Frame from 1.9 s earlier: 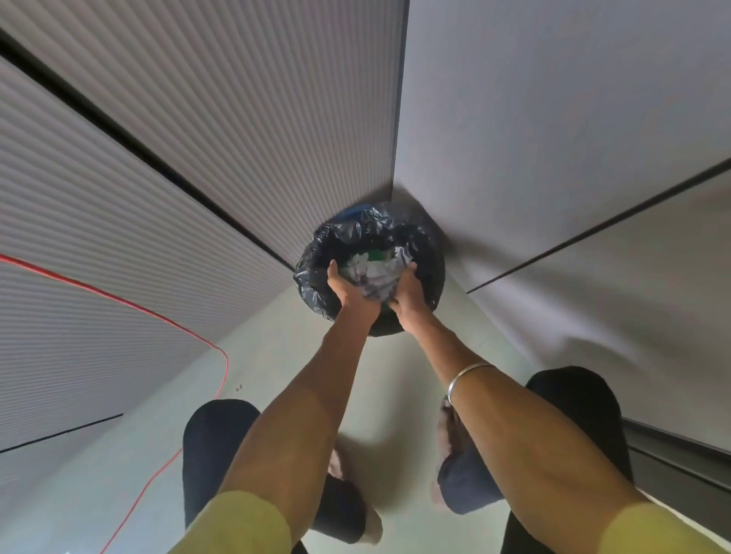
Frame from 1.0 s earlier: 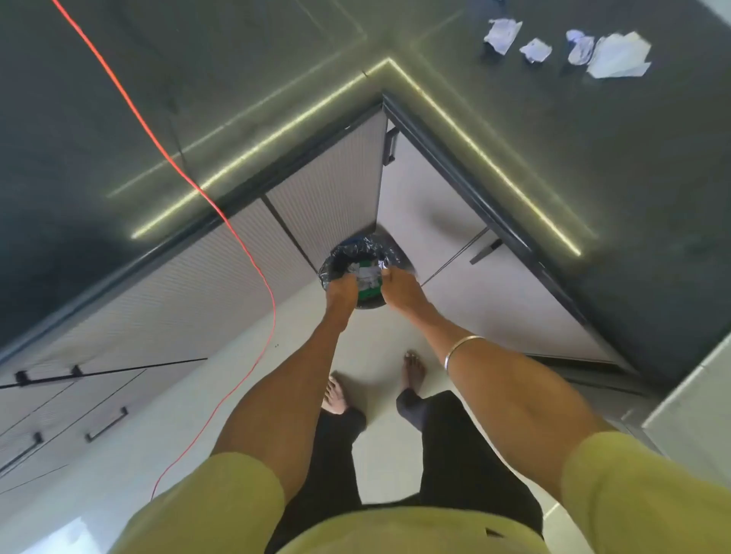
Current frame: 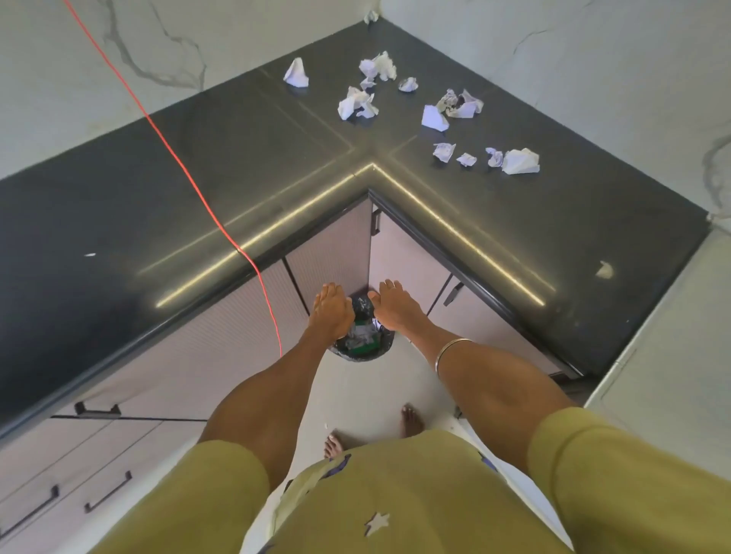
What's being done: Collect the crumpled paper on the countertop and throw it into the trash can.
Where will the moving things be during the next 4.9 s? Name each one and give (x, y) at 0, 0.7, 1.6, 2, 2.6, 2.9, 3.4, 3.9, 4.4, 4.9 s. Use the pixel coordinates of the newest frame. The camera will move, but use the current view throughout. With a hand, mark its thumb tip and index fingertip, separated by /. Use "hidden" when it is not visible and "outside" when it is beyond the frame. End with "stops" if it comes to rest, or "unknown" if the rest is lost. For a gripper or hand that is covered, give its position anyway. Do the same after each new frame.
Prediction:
large white crumpled paper: (521, 161) (521, 161) (521, 161) (513, 161) (521, 161) (517, 139) (473, 128) (434, 132) (383, 132) (360, 150)
small crumpled white paper: (443, 151) (443, 151) (443, 151) (443, 151) (443, 151) (443, 151) (443, 151) (424, 152) (405, 154) (386, 155)
left hand: (343, 300)/(336, 294) (433, 209)/(431, 194) (498, 147)/(500, 135) (496, 167)/(497, 145) (500, 155)/(504, 151) (492, 147)/(497, 147) (461, 114)/(478, 127) (443, 122)/(446, 128) (386, 121)/(391, 125) (361, 136)/(367, 142)
right hand: (374, 296)/(384, 286) (465, 212)/(471, 202) (528, 164)/(534, 151) (513, 173)/(518, 151) (515, 167)/(520, 164) (511, 144)/(517, 145) (476, 132)/(480, 126) (444, 125)/(451, 109) (415, 155)/(407, 130) (395, 160)/(382, 158)

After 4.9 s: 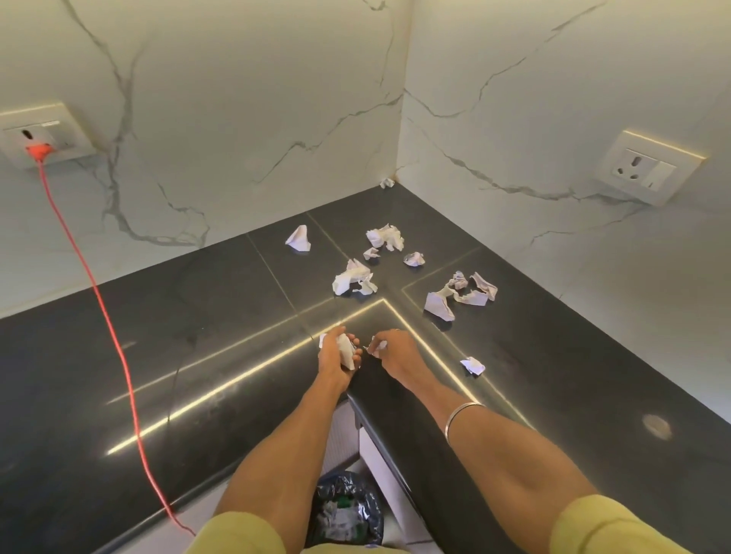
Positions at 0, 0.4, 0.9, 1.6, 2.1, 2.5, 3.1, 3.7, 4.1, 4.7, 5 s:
large white crumpled paper: (344, 348) (370, 339) (422, 349) (438, 349) (443, 352) (432, 342) (402, 333) (402, 314) (404, 317) (402, 330) (404, 334)
small flat paper scrap: (473, 366) (473, 366) (474, 366) (476, 368) (468, 341) hidden hidden hidden hidden hidden hidden
small crumpled white paper: (379, 345) (391, 318) hidden hidden hidden hidden hidden hidden hidden hidden hidden
folded white paper piece: (439, 305) (439, 305) (439, 305) (439, 305) (439, 305) (439, 305) (439, 305) (430, 305) (435, 320) (409, 324) hidden
left hand: (347, 331)/(353, 340) (375, 319)/(375, 323) (444, 335)/(437, 338) (462, 345)/(452, 343) (463, 337)/(458, 340) (432, 322)/(441, 338) (416, 315)/(413, 324) (414, 299)/(410, 303) (417, 301)/(414, 306) (381, 298)/(420, 314) (421, 307)/(428, 318)
right hand: (387, 358)/(371, 355) (392, 321)/(392, 311) (433, 345)/(430, 338) (473, 372)/(467, 363) (465, 344)/(467, 334) (427, 358)/(428, 354) (422, 337)/(428, 329) (433, 322)/(430, 295) (440, 318)/(440, 314) (408, 321)/(416, 322) (410, 325)/(415, 327)

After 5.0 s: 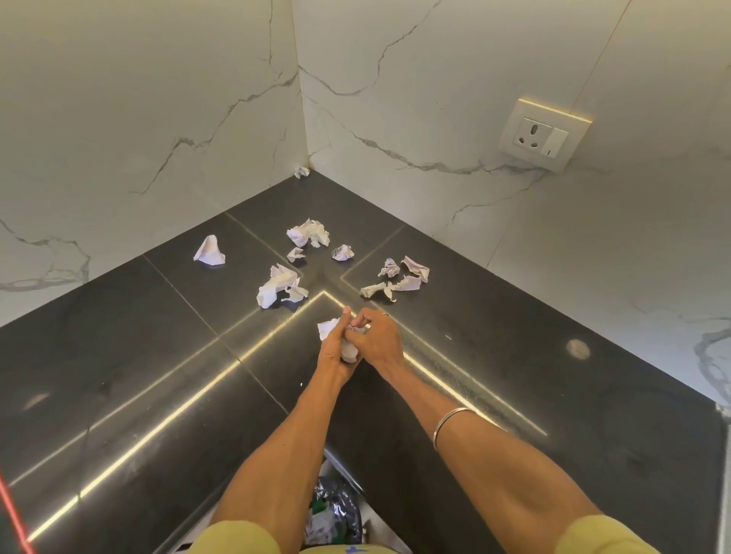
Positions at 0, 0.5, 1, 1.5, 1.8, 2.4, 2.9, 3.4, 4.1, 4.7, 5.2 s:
large white crumpled paper: (342, 340) (344, 320) (343, 321) (345, 321) (344, 322) (344, 339) (347, 341) (356, 317) (355, 310) (361, 316) (363, 328)
narrow crumpled paper strip: (376, 290) (376, 290) (366, 284) (370, 299) (375, 311) (355, 324) (362, 337) (373, 312) (371, 304) (375, 311) hidden
curved white paper scrap: (407, 283) (407, 283) (407, 283) (407, 283) (407, 283) (407, 283) (407, 283) (407, 283) (399, 294) (391, 305) (369, 331)
small printed paper wad: (389, 268) (389, 268) (389, 268) (389, 268) (389, 268) (389, 268) (389, 268) (389, 268) (387, 273) (386, 286) (361, 314)
left hand: (354, 308)/(365, 317) (359, 293)/(352, 306) (360, 297)/(355, 309) (360, 297)/(358, 310) (358, 296)/(355, 310) (351, 312)/(358, 316) (361, 326)/(358, 329) (369, 302)/(364, 305) (368, 293)/(365, 299) (374, 302)/(371, 304) (359, 312)/(367, 313)
right hand: (346, 330)/(352, 331) (395, 319)/(382, 301) (374, 307)/(369, 282) (378, 305)/(383, 303) (387, 321)/(376, 313) (355, 325)/(356, 324) (374, 329)/(375, 328) (417, 325)/(406, 301) (395, 281)/(388, 272) (383, 293)/(385, 288) (366, 321)/(357, 313)

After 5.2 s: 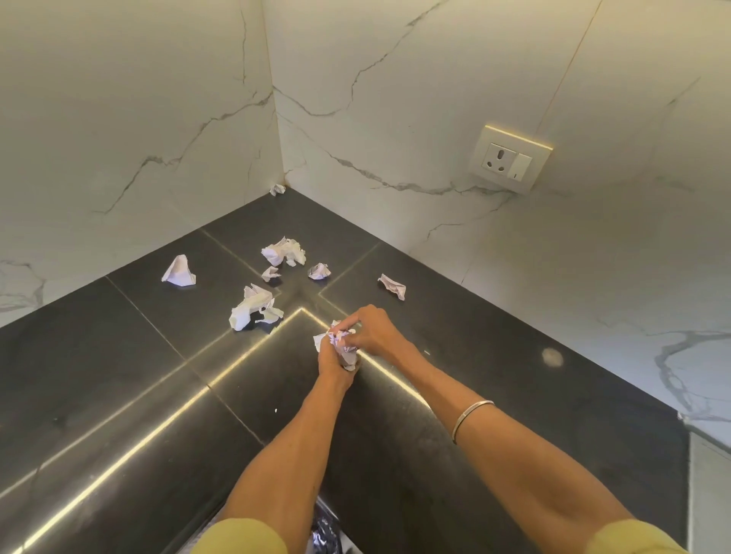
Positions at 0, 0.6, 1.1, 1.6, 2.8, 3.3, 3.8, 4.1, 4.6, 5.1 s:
large white crumpled paper: (340, 348) (336, 353) (345, 334) (346, 331) (351, 340) (341, 356) (325, 383) (309, 434) (262, 520) outside
elongated crumpled paper: (393, 286) (393, 286) (393, 286) (387, 282) (370, 323) hidden hidden hidden hidden hidden
left hand: (336, 333)/(344, 333) (343, 327)/(354, 332) (358, 312)/(357, 316) (353, 310)/(352, 315) (358, 322)/(356, 326) (347, 335)/(347, 341) (334, 368)/(331, 374) (322, 427)/(321, 434) (270, 520)/(269, 533) outside
right hand: (342, 343)/(334, 334) (336, 340)/(344, 327) (350, 320)/(350, 305) (396, 294)/(391, 270) (370, 332)/(361, 324) (353, 329)/(345, 348) (335, 378)/(336, 373) (328, 435)/(319, 426) (283, 534)/(268, 544) outside

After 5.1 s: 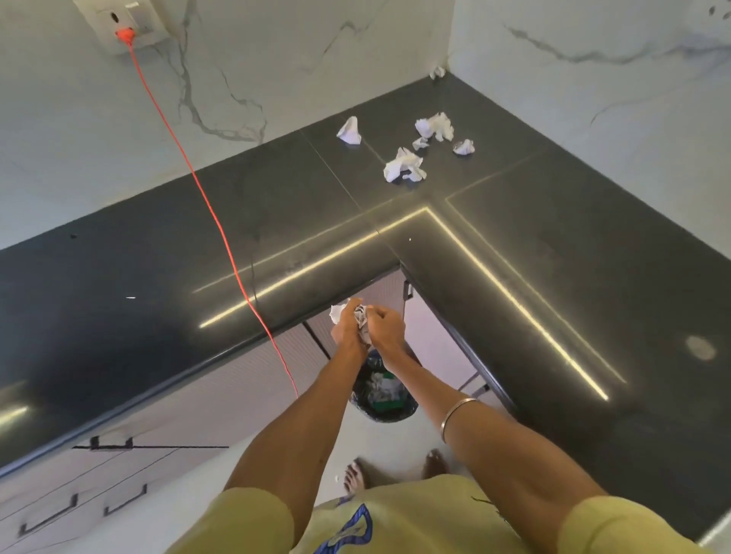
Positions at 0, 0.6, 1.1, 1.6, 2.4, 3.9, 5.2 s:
large white crumpled paper: (356, 319) (373, 364) (389, 387) (388, 385) (388, 385) (388, 385) hidden
long white crumpled paper: (394, 168) (394, 168) (394, 168) (394, 168) (394, 168) (394, 168) (362, 151)
ragged white crumpled paper: (413, 168) (413, 168) (413, 168) (413, 168) (413, 168) (413, 168) (395, 150)
left hand: (366, 304)/(364, 313) (372, 348)/(370, 353) (384, 377)/(386, 387) (371, 387)/(375, 389) (363, 343)/(358, 340) (380, 198)/(379, 196) (364, 156)/(367, 159)
right hand: (368, 310)/(360, 317) (386, 357)/(381, 365) (396, 382)/(392, 388) (411, 386)/(401, 400) (388, 345)/(394, 345) (425, 196)/(431, 178) (398, 159)/(401, 156)

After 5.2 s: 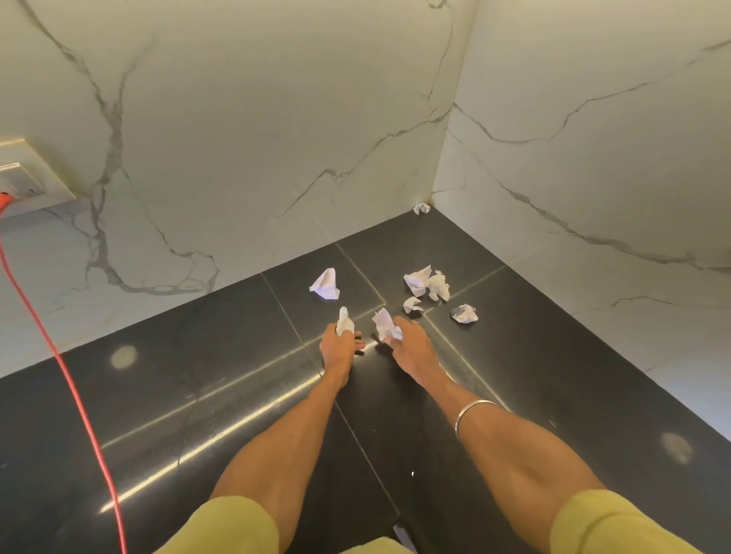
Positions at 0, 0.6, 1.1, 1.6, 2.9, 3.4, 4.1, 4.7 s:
long white crumpled paper: (344, 322) (360, 343) (366, 351) (360, 324) (357, 312) (357, 312) (346, 323) (353, 321)
ragged white crumpled paper: (386, 327) (363, 348) hidden hidden hidden hidden hidden hidden
tiny crumpled paper ball: (412, 305) (412, 305) (412, 305) (402, 302) hidden hidden (354, 327) (380, 317)
pointed white crumpled paper: (418, 280) (418, 280) (418, 280) (418, 280) (412, 275) (402, 294) (348, 314) hidden
left hand: (347, 332)/(349, 331) (369, 333)/(369, 333) (376, 330)/(376, 332) (362, 305)/(365, 308) (361, 297)/(359, 300) (362, 294)/(361, 298) (346, 295)/(358, 306) (360, 302)/(357, 307)
right hand: (390, 340)/(396, 339) (372, 348)/(373, 329) (369, 337)/(364, 342) (413, 320)/(405, 307) (417, 287)/(416, 264) (408, 294)/(405, 285) (346, 325)/(344, 324) (428, 280)/(427, 257)

